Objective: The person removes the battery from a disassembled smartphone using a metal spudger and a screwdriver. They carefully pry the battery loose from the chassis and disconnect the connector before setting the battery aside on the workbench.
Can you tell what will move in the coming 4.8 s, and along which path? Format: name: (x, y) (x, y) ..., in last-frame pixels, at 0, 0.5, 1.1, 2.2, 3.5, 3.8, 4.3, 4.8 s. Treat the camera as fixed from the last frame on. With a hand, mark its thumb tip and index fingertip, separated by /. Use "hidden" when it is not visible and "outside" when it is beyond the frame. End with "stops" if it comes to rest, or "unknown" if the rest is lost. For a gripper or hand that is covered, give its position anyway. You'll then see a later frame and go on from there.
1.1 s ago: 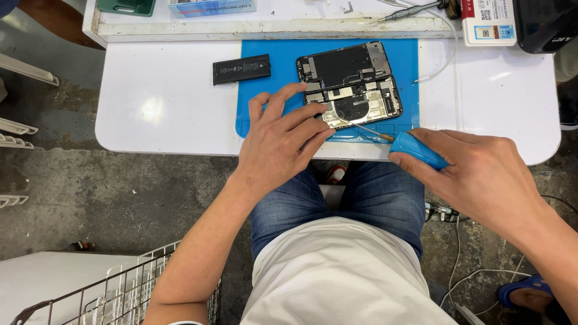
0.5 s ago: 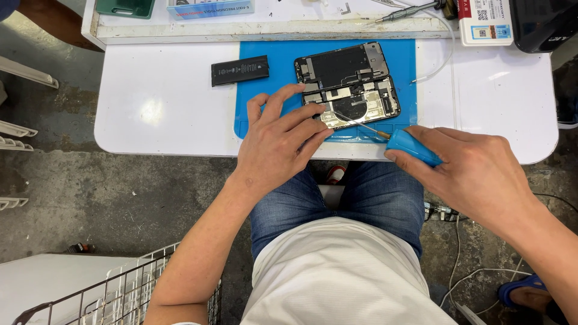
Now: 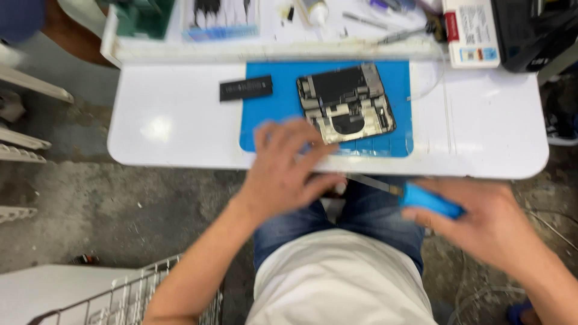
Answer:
blue rotary tool with thin metal rod: (429, 200) (429, 268) (465, 291) (364, 238) (380, 231) (378, 230) (350, 239) (380, 217)
left hand: (345, 184)/(336, 155) (347, 267)/(332, 269) (324, 276)/(312, 289) (320, 187)/(335, 174) (222, 167)/(227, 156) (215, 188)/(229, 206) (269, 203)/(282, 201) (295, 196)/(303, 188)
right hand: (410, 223)/(411, 187) (418, 285)/(400, 253) (465, 303)/(446, 261) (369, 222)/(337, 233) (386, 210)/(353, 230) (386, 204)/(352, 224) (344, 246)/(326, 236) (395, 210)/(350, 188)

